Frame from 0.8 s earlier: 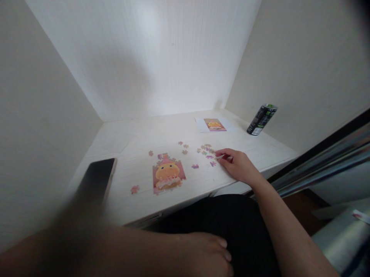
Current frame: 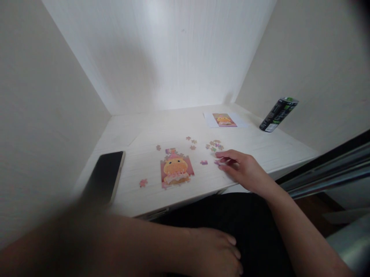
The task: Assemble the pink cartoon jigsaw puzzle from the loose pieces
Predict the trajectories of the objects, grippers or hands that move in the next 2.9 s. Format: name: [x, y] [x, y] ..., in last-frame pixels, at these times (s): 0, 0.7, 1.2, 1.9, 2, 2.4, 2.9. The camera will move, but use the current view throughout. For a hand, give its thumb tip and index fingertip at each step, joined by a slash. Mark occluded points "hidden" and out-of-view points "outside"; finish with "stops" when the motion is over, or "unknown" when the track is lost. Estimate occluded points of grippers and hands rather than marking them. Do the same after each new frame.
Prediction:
purple-pink jigsaw piece: [217, 162] [217, 165] [215, 166] [211, 170] [204, 177] [189, 188] [186, 186]
right hand: [222, 165]/[217, 157] [220, 165]/[216, 157] [217, 167]/[212, 161] [213, 171]/[206, 166] [203, 176]/[201, 166] [188, 183]/[186, 175] [190, 187]/[185, 181]

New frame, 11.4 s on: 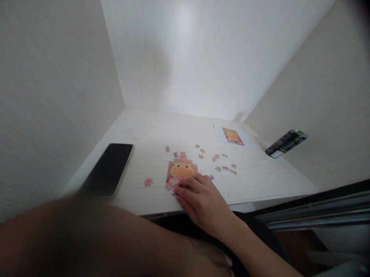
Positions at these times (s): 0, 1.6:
right hand: [181, 198]/[174, 193] [225, 170]/[218, 168]

